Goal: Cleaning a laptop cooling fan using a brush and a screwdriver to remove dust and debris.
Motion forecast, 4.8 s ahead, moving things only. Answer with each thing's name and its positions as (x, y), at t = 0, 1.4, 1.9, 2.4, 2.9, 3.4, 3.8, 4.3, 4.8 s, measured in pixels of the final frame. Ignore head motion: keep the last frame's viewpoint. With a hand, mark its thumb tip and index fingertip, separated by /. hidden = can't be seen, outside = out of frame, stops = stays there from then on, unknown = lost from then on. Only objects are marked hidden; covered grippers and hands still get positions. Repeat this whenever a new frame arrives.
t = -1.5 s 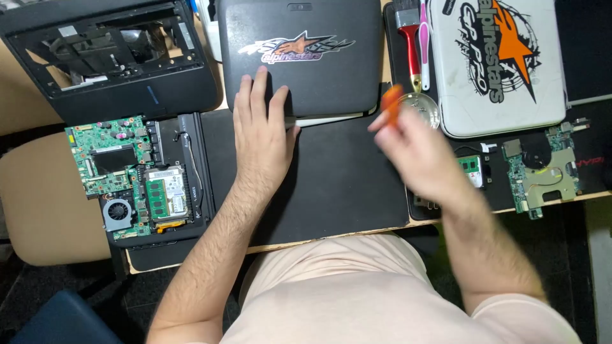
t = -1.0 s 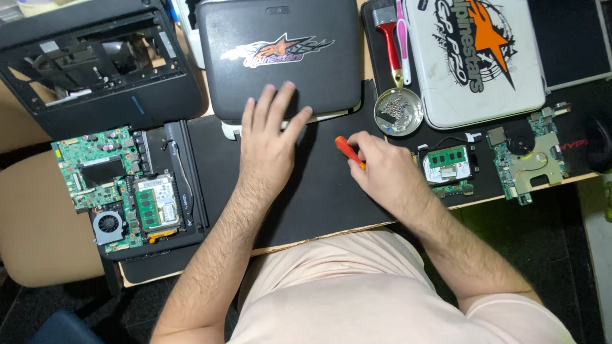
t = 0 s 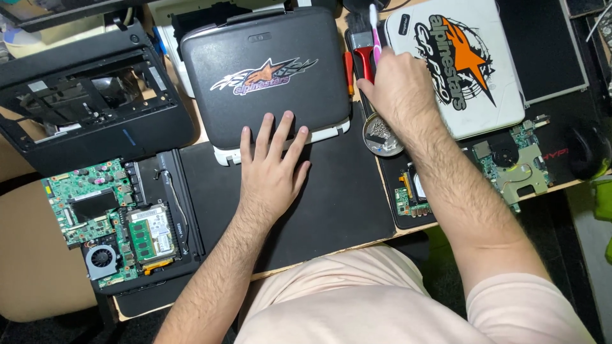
orange-handled screwdriver: (349, 72) (349, 72) (349, 72) (346, 74) (350, 94) (352, 109) stops
red-handled paintbrush: (363, 50) (335, 197) (339, 193) (347, 186) stops
pink and white toothbrush: (376, 40) (345, 187) (351, 189) (361, 189) (361, 189) (361, 189) (361, 186) (235, 282) (235, 282)
left hand: (306, 161)/(305, 129) (330, 214)/(332, 198) (347, 230)/(338, 190) (352, 234)/(345, 183) (353, 230)/(346, 184) (353, 230)/(348, 185) (356, 226)/(351, 181) (280, 231)/(317, 186) (339, 302)/(304, 213)
right hand: (356, 84)/(384, 74) (356, 220)/(348, 200) (357, 202)/(350, 190) (347, 64)/(344, 48) (351, 75)/(355, 73) (359, 101)/(353, 80) (368, 218)/(360, 206) (325, 289)/(303, 217) (325, 259)/(282, 154)

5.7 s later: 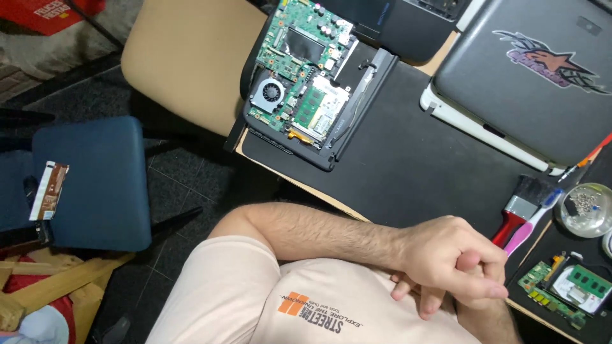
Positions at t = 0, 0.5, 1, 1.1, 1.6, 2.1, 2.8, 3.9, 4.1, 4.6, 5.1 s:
orange-handled screwdriver: (591, 156) (591, 156) (591, 156) (591, 156) (591, 156) (591, 156) (591, 156) (591, 156) (591, 156) outside (507, 211)
small black cooling fan: (270, 94) (270, 94) (270, 94) (270, 94) (270, 94) (270, 94) (261, 97) (453, 199) (455, 201) (456, 200) (454, 207)
left hand: (500, 292)/(480, 291) (481, 239)/(476, 233) (462, 280)/(426, 273) (460, 276)/(422, 273) (456, 276)/(405, 286) (325, 136)/(306, 143) (261, 112)/(239, 96) (440, 210)/(433, 204) (441, 212)/(438, 204) (441, 211)/(442, 206) (448, 221)/(450, 218)
right hand: (492, 320)/(475, 289) (465, 227)/(487, 237) (528, 276)/(439, 259) (520, 283)/(438, 265) (476, 274)/(411, 248) (434, 226)/(429, 229) (414, 219)/(413, 225) (600, 178)/outside outside outside (490, 211)/(537, 212)

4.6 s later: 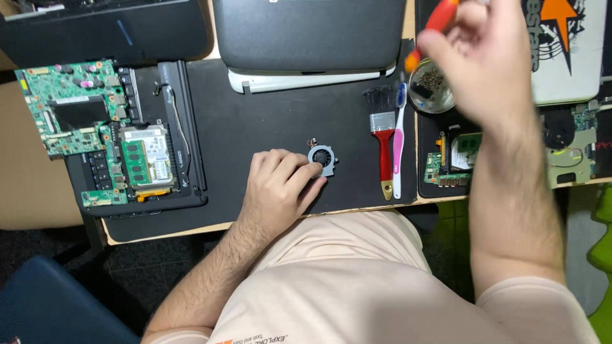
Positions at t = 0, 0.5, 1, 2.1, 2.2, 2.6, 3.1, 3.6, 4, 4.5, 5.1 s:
orange-handled screwdriver: (432, 31) (359, 146) (354, 153) (335, 164) (336, 164) (339, 159) (349, 160) (346, 164) (347, 156) (347, 155) (349, 150)
small black cooling fan: (321, 159) (319, 170) stops
left hand: (322, 173)/(317, 170) (325, 184)/(328, 178) (321, 185)/(325, 177) stops
right hand: (425, 38)/(450, 1) (350, 151)/(381, 131) (347, 157)/(374, 141) (327, 169)/(326, 165) (325, 166)/(328, 161) (346, 164)/(342, 156) (344, 171)/(356, 148) (347, 171)/(347, 144) (360, 151)/(339, 133) (357, 156)/(339, 129) (365, 144)/(342, 129)

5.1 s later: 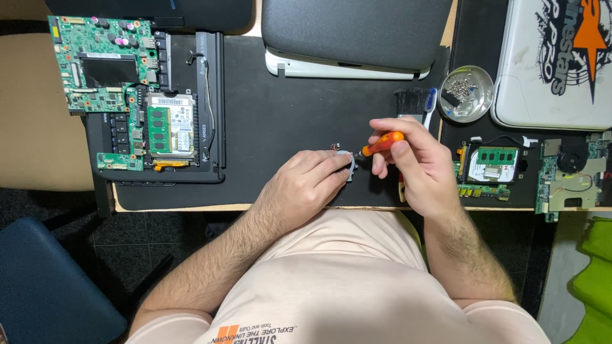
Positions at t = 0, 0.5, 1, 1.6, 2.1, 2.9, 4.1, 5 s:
orange-handled screwdriver: (379, 145) (382, 141) (388, 120) (399, 128) (382, 173) (374, 182) (372, 178) (373, 173)
left hand: (346, 177)/(346, 172) (347, 176)/(345, 172) (336, 148)/(336, 146) (333, 119)/(332, 120) (347, 187)/(347, 184) (344, 181)/(341, 181) stops
right hand: (399, 140)/(375, 124) (405, 136)/(380, 121) (422, 113)/(392, 100) (434, 124)/(402, 110) (402, 177)/(380, 162) (378, 189)/(366, 172) (384, 179)/(371, 175) (387, 170)/(362, 166)

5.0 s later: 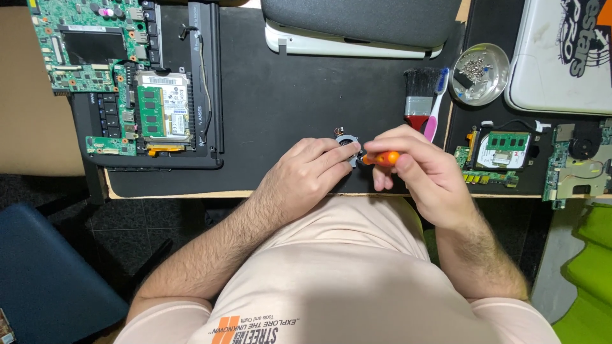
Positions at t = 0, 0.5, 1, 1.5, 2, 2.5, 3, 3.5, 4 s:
orange-handled screwdriver: (381, 159) (382, 152) (406, 142) (430, 138) (432, 127) (413, 117) stops
small black cooling fan: (347, 148) (347, 148) (346, 143) (349, 149) (349, 149) (348, 149) (353, 165) (361, 151) (376, 144)
silver fan cover plate: hidden hidden hidden hidden hidden hidden (358, 170) (365, 154) (363, 173)
left hand: (348, 167)/(345, 167) (350, 167)/(345, 167) (359, 160)/(359, 156) (326, 99)/(325, 104) (330, 97)/(325, 94) (350, 164)/(342, 162) (346, 184)/(347, 181) (356, 167)/(353, 159) (347, 166)/(358, 167)
right hand: (397, 155)/(369, 151) (383, 167)/(386, 134) (420, 143)/(413, 128) (437, 139)/(436, 122) (412, 141)/(421, 126) (376, 149)/(367, 132) (357, 178)/(342, 157) (359, 167)/(368, 141) (394, 149)/(369, 132)

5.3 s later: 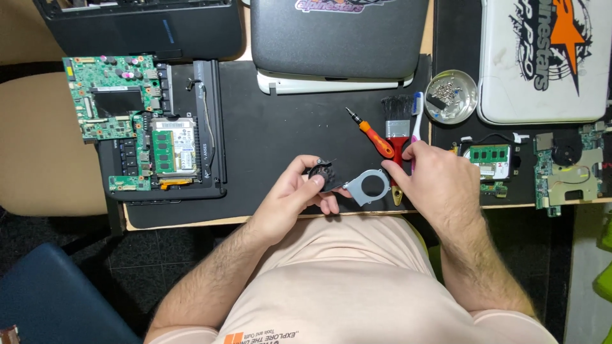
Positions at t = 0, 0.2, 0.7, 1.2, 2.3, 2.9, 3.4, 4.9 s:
red-handled paintbrush: (398, 140) (400, 141) (404, 135) (423, 158) (413, 151) (397, 159) (407, 154) (399, 158)
left hand: (319, 177)/(328, 167) (327, 185)/(341, 167) (328, 187)/(337, 176) (327, 186)/(340, 185) (324, 177)/(334, 187) (329, 187)/(343, 183) (330, 186)/(331, 188) (331, 187)/(334, 183)
right hand: (392, 165)/(407, 160) (395, 161)/(414, 163) (439, 152)/(435, 140) (454, 148)/(481, 136) (408, 142)/(432, 141) (390, 155)/(412, 149) (405, 148)/(426, 144) (398, 154)/(420, 152)

